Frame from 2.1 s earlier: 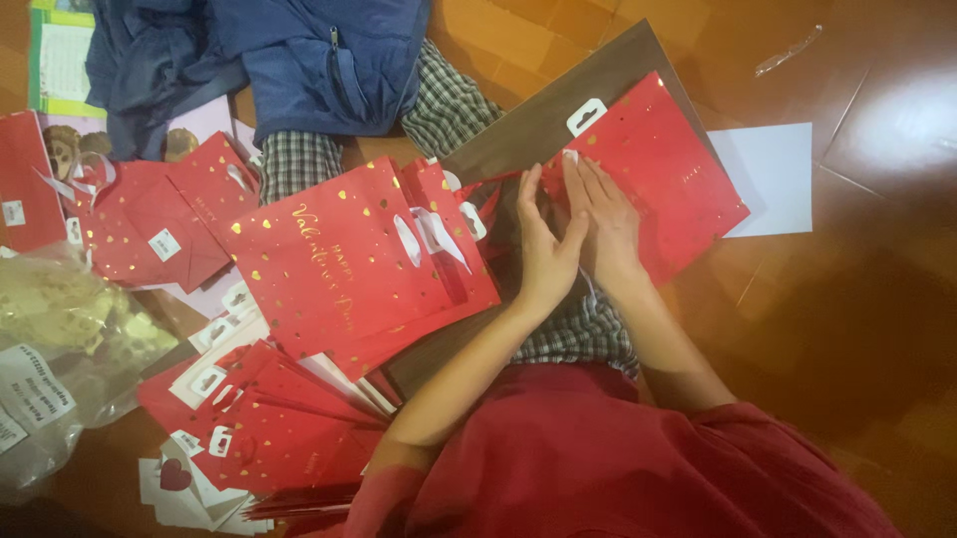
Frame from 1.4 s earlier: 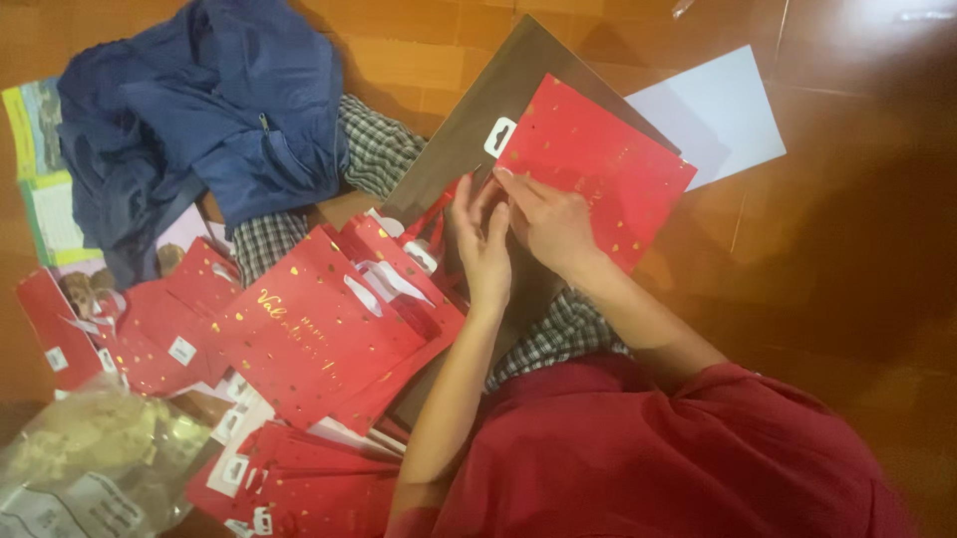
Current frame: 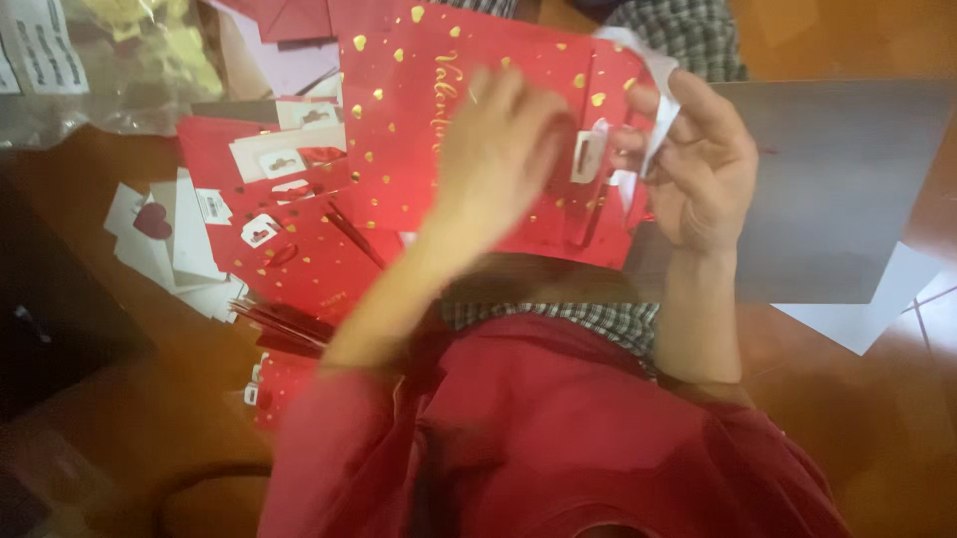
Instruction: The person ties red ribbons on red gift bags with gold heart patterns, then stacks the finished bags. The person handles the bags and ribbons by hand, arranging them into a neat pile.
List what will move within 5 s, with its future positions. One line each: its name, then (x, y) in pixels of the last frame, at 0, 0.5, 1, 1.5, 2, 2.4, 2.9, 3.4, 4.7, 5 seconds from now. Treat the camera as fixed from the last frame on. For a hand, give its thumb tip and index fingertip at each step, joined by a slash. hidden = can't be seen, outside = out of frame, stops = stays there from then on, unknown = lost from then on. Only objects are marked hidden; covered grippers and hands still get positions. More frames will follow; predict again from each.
red Valentine's gift bag with gold hearts: (464, 120) (465, 132) (462, 126) (460, 121) (455, 121) (447, 129) (445, 127) (444, 127) (450, 123) (456, 123)
white ribbon handle: (658, 105) (631, 113) (636, 102) (635, 96) (666, 86) (626, 85) (611, 90) (600, 92) (598, 91) (602, 79)
left hand: (551, 138)/(554, 104) (596, 160)/(584, 130) (591, 148)/(587, 128) (578, 150)/(574, 122) (570, 167)/(543, 109) (539, 145)/(531, 102) (538, 146)/(534, 101) (537, 149)/(537, 101) (545, 153)/(554, 106) (551, 160)/(554, 120)
right hand: (665, 150)/(677, 81) (651, 121)/(648, 84) (620, 139)/(620, 97) (610, 141)/(620, 135) (643, 127)/(655, 124) (580, 148)/(586, 143) (571, 155)/(573, 147) (573, 165)/(585, 162) (574, 155)/(578, 148) (568, 156)/(585, 131)

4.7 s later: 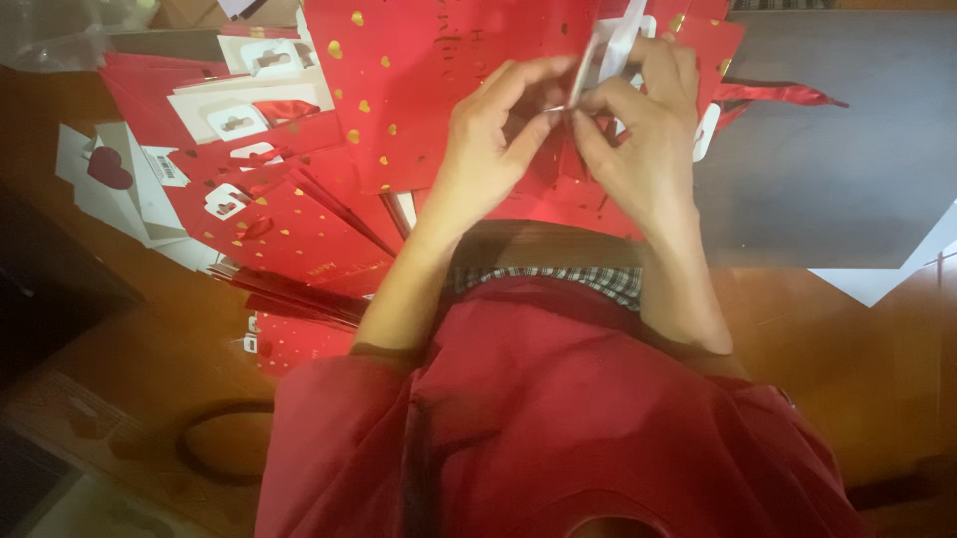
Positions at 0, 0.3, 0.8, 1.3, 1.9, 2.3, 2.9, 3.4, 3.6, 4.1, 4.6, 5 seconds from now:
red Valentine's gift bag with gold hearts: (441, 72) (449, 73) (468, 68) (469, 73) (473, 77) (472, 77) (478, 77) (464, 84) (452, 98) stops
white ribbon handle: (619, 45) (626, 31) (548, 122) (515, 99) (520, 102) (542, 154) (550, 157) (543, 165) (536, 167) (534, 161) (545, 173) (666, 41)
left hand: (549, 116)/(565, 61) (556, 126)/(565, 78) (469, 95)/(443, 39) (400, 36)/outside (423, 18)/outside (568, 37)/outside (576, 51)/(582, 9) (562, 72)/(563, 29) (560, 69)/(565, 17) (583, 78)/(571, 6) (609, 66)/outside (592, 47)/outside
right hand: (582, 121)/(588, 113) (576, 122)/(599, 94) (601, 101)/(607, 83) (611, 103)/(636, 43) (564, 148)/(575, 138) (622, 99)/(636, 56) (634, 84)/(644, 38) (600, 107)/(599, 81) (613, 89)/(609, 54) (624, 73)/(636, 22) (600, 74)/(616, 33) (733, 46)/(757, 35)

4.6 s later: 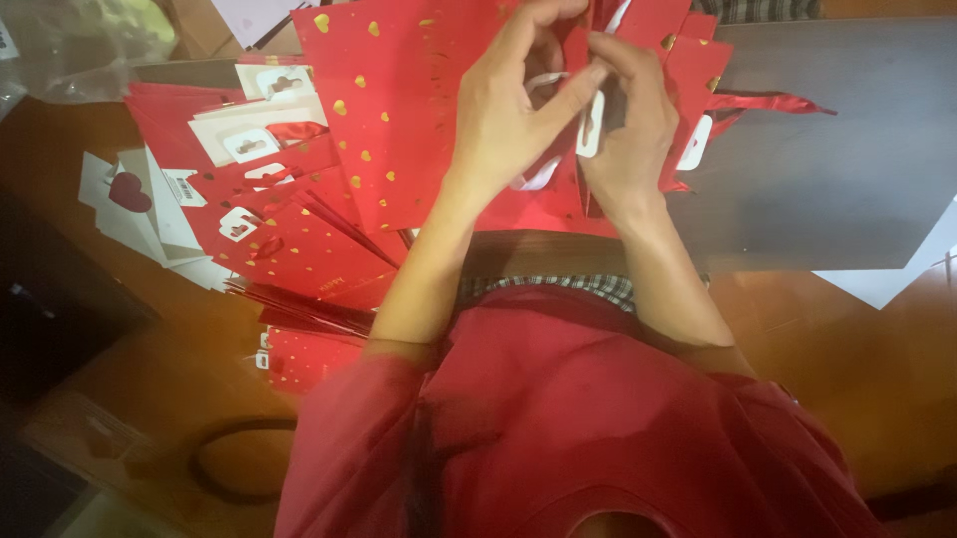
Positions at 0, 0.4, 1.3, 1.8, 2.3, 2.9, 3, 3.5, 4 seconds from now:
red Valentine's gift bag with gold hearts: (449, 105) (448, 103) (406, 126) (412, 112) (409, 117) (392, 109) (413, 106) (517, 79) (475, 71)
white ribbon handle: (538, 176) (652, 46) hidden hidden hidden hidden hidden hidden (609, 116)
left hand: (595, 71)/(572, 6) (579, 54)/(563, 9) (535, 121)/(548, 37) (518, 157)/(534, 86) (512, 165)/(523, 94) (526, 146)/(503, 70) (535, 142)/(503, 70) (440, 283)/(423, 309) (580, 156)/(573, 67)
right hand: (590, 80)/(603, 40) (717, 49)/(740, 38) (585, 179)/(573, 104) (564, 198)/(552, 161) (573, 220)/(565, 210) (557, 192)/(604, 76) (578, 149)/(593, 98) (609, 147)/(631, 147) (688, 79)/(679, 37)

